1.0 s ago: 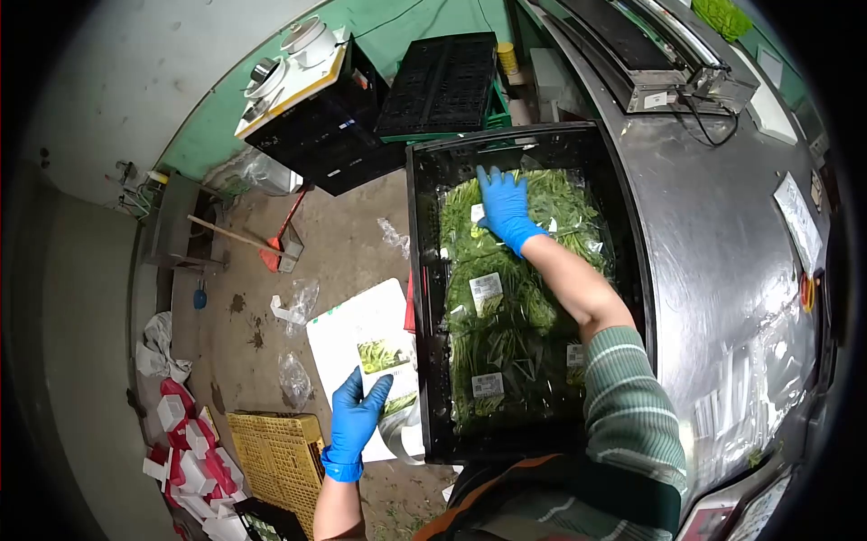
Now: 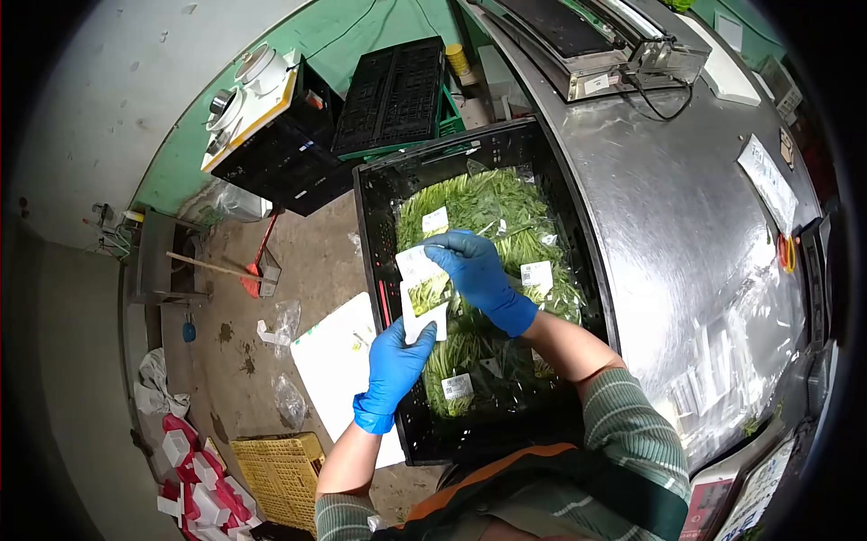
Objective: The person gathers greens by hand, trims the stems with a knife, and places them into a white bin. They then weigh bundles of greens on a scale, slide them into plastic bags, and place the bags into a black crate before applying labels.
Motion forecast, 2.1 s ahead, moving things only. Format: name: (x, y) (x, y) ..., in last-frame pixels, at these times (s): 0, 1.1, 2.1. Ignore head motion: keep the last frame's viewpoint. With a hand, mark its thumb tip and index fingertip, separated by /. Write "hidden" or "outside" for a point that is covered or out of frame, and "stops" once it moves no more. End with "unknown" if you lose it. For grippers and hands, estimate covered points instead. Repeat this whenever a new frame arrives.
strip of printed labels: (425, 306) (198, 463) (343, 424)
white and green label sticker: (419, 264) (508, 196) (395, 296)
left hand: (435, 332)/(427, 315) (135, 495)/(133, 481) (342, 420)/(348, 405)
right hand: (428, 256)/(423, 250) (513, 180)/(523, 143) (347, 429)/(334, 394)

